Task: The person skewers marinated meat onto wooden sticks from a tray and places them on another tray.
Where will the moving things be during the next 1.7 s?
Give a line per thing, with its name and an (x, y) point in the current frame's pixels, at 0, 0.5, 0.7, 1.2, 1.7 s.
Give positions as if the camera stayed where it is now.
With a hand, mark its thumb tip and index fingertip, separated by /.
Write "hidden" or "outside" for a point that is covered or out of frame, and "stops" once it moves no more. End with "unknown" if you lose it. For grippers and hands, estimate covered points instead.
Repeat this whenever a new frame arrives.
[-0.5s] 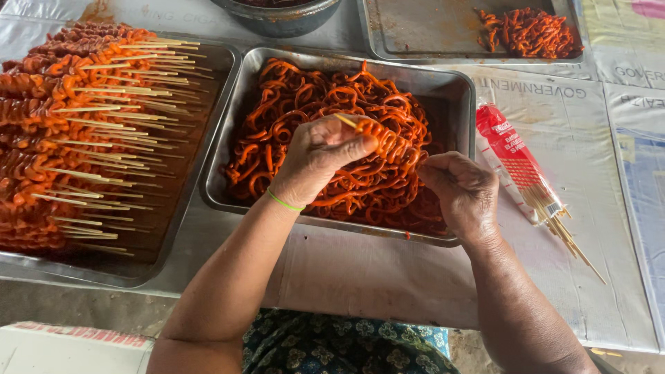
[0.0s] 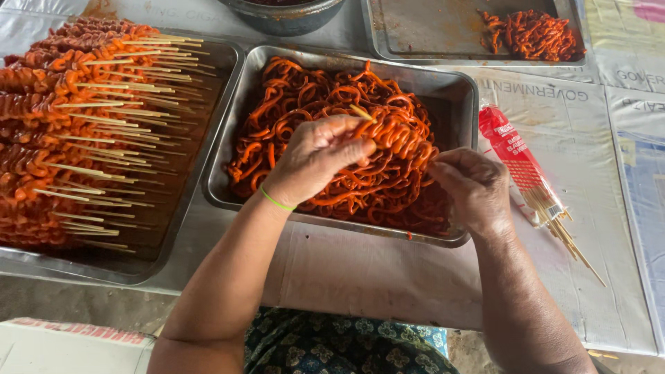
left hand: (365, 147)/(367, 145) (342, 113)/(351, 114) (343, 113)/(352, 113) (357, 139)/(366, 125) (377, 146)/(373, 127)
right hand: (437, 168)/(434, 164) (443, 165)/(449, 161) (444, 164)/(450, 161) (448, 162)/(444, 160) (439, 168)/(439, 163)

